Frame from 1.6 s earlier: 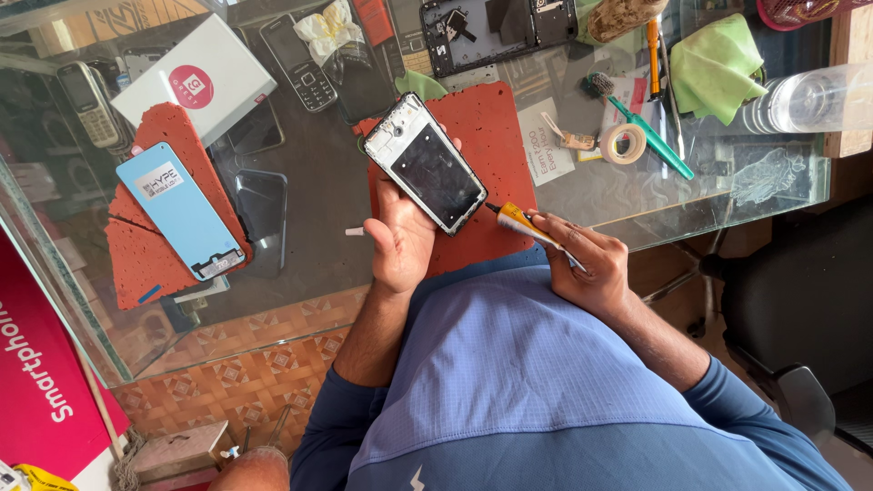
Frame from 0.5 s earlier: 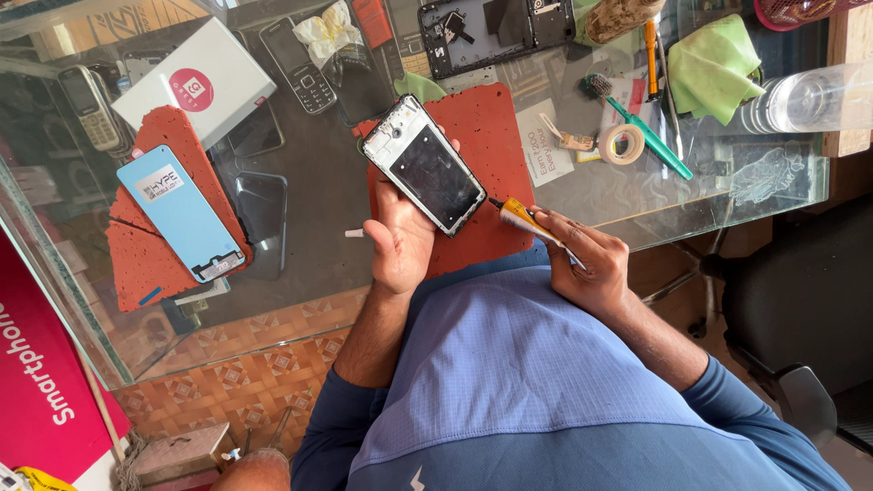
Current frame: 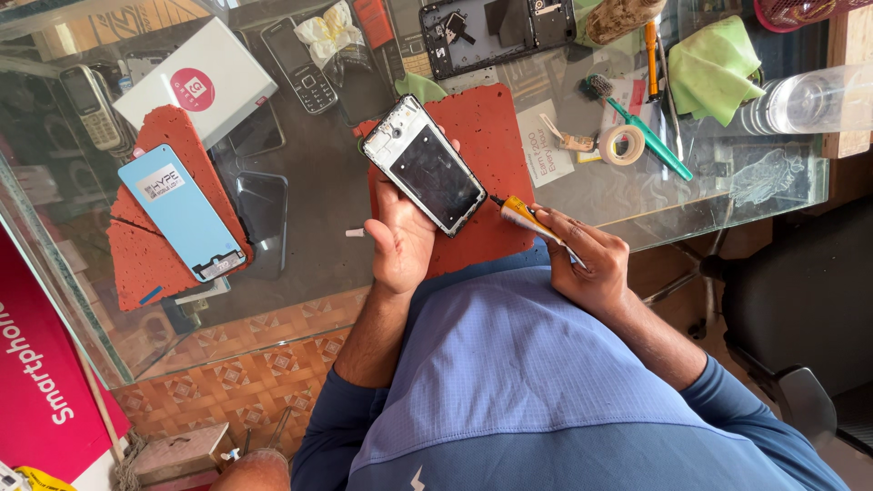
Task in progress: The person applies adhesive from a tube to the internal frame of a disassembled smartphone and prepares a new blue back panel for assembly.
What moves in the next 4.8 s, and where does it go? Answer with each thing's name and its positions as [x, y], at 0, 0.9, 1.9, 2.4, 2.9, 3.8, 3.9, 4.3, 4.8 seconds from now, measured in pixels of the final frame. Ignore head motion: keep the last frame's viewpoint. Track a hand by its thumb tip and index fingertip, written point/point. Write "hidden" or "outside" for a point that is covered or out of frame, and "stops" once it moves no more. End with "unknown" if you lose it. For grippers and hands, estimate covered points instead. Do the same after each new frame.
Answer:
smartphone internal frame: [426, 165] [474, 189] [451, 186] [430, 153] [425, 146] [457, 180] [460, 179] stops
adhesive tube: [537, 228] [597, 147] [504, 71] [538, 70] [592, 120] [505, 200] [503, 200] [497, 197] [515, 178]
left hand: [363, 229]/[391, 138] [374, 181]/[443, 151] [328, 204]/[402, 169] [313, 210]/[381, 138] [316, 207]/[370, 124] [355, 162]/[425, 117] [358, 165]/[425, 118] stops
right hand: [549, 231]/[543, 209] [602, 165]/[595, 139] [502, 72]/[487, 62] [539, 73]/[524, 53] [587, 126]/[585, 98] [518, 201]/[507, 180] [516, 201]/[503, 178] [513, 200]/[498, 178] [530, 178]/[520, 157]

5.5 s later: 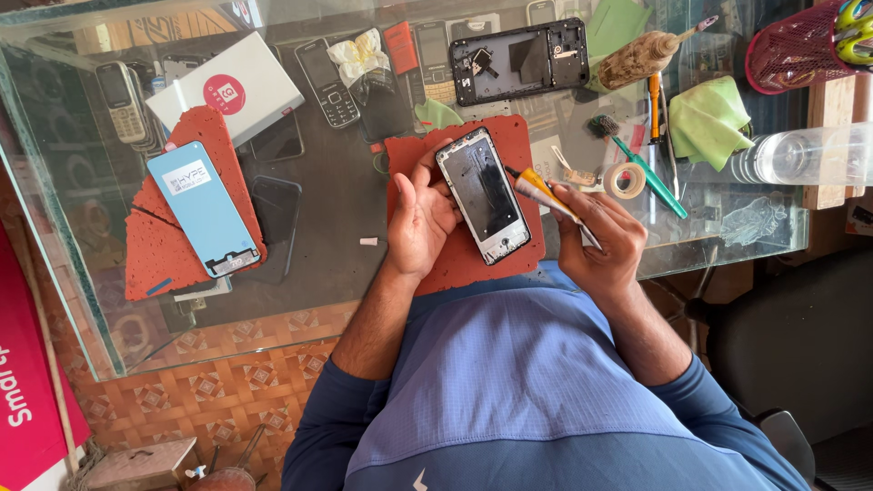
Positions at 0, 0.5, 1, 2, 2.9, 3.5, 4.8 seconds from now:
adhesive tube: [552, 203] [549, 220] [532, 231] [552, 252] [550, 207] [515, 205] [654, 186]
left hand: [394, 175]/[450, 141] [395, 174]/[451, 140] [395, 174]/[451, 141] [397, 173]/[450, 142] [397, 173]/[453, 139] [400, 174]/[458, 138] [440, 160]/[414, 125]
right hand: [562, 206]/[559, 184] [558, 222]/[555, 201] [546, 235]/[539, 214] [559, 256]/[556, 235] [560, 210]/[557, 188] [531, 210]/[521, 186] [689, 208]/[668, 175]

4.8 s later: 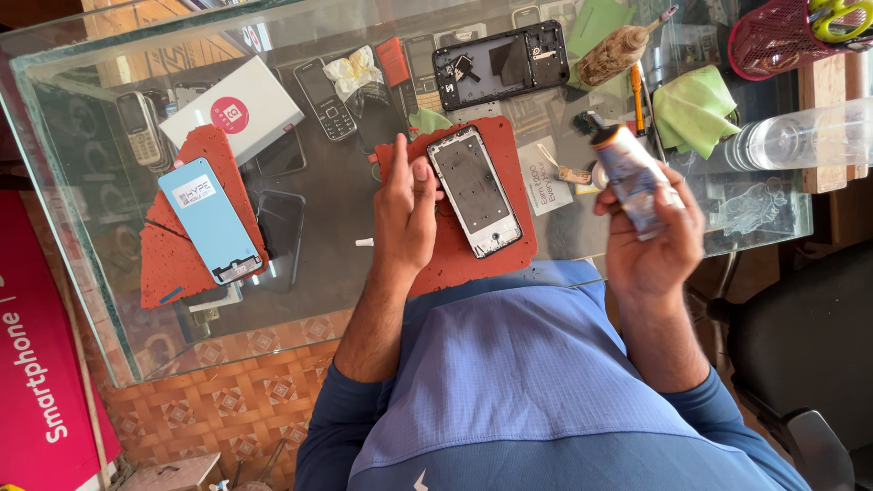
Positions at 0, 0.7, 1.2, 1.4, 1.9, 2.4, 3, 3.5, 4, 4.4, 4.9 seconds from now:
smartphone internal frame: [473, 191] [446, 202] stops
adhesive tube: [633, 177] [340, 250] [376, 246] [417, 256] [420, 256] [432, 268] [437, 263] [441, 260] [439, 245] [443, 241] [439, 222]
small white tube cap: [364, 243] [367, 244] [396, 226] [454, 243] [478, 247] [510, 252] [504, 259] [479, 255] [470, 240] [468, 240] [465, 217]
left hand: [422, 165]/[399, 134] [363, 231]/[349, 225] [397, 238]/[386, 237] [447, 251]/[451, 250] [460, 251]/[465, 253] [476, 240]/[439, 254] [472, 218]/[435, 243] [463, 218]/[432, 241] [452, 215]/[430, 235] [447, 232]/[435, 230] [455, 220]/[441, 217]
right hand: [667, 197]/[646, 166] [472, 285]/[460, 257] [461, 284]/[461, 263] [452, 284]/[446, 258] [466, 266]/[466, 242] [513, 261]/[510, 244] [502, 256]/[502, 245] [484, 257]/[479, 246] [477, 246]/[487, 239] [476, 247]/[485, 235] [468, 220]/[483, 210]

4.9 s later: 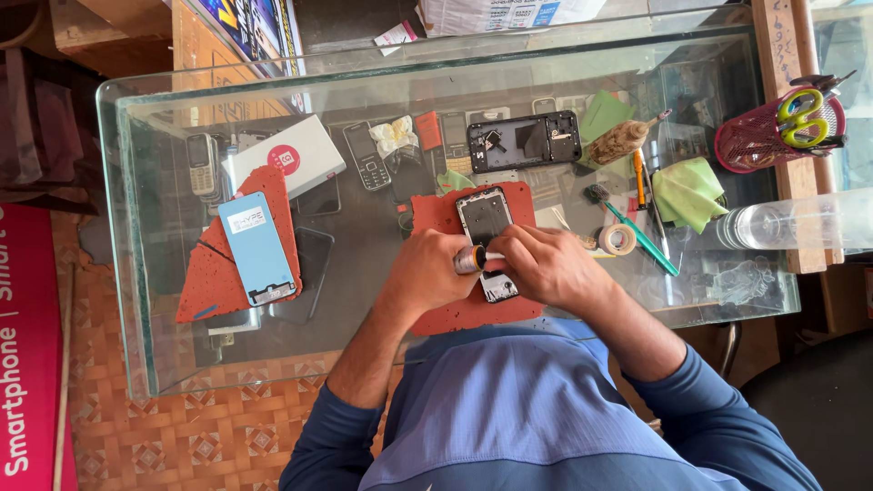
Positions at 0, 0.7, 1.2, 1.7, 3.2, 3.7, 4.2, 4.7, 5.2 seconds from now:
adhesive tube: [467, 261] [467, 255] [494, 266] [619, 186] [620, 198] stops
blue back panel: [256, 248] [256, 248] [256, 248] [256, 248] [482, 238] [472, 217] [508, 230] [585, 211] [586, 214]
small white tube cap: [494, 255] hidden hidden hidden [667, 228] stops
left hand: [477, 264]/[464, 260] [460, 244]/[452, 241] [494, 250]/[480, 253] [356, 205]/[318, 188] [457, 221]/[471, 206] [451, 215]/[457, 200] [487, 220]/[497, 201] [455, 218]/[433, 200] [480, 202]/[473, 200]
right hand: [493, 261]/[507, 254] [490, 248]/[504, 277] [515, 254]/[528, 281] [687, 199]/[669, 238] [525, 254]/[495, 251] [529, 268]/[500, 258] [558, 234]/[493, 240] [629, 218]/[569, 200] [617, 228]/[576, 197]

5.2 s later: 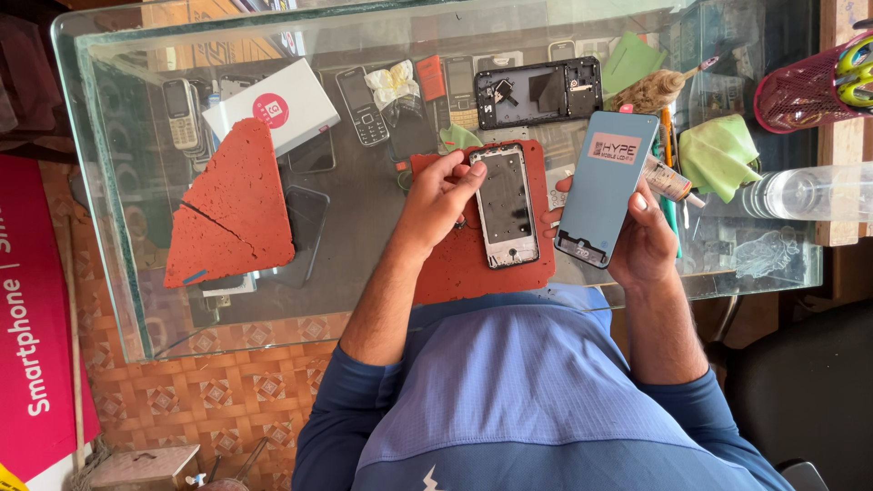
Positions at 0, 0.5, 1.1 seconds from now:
blue back panel: [606, 188] [594, 191] [585, 184]
right hand: [637, 200]/[591, 162] [617, 195]/[567, 175] [609, 184]/[557, 174]

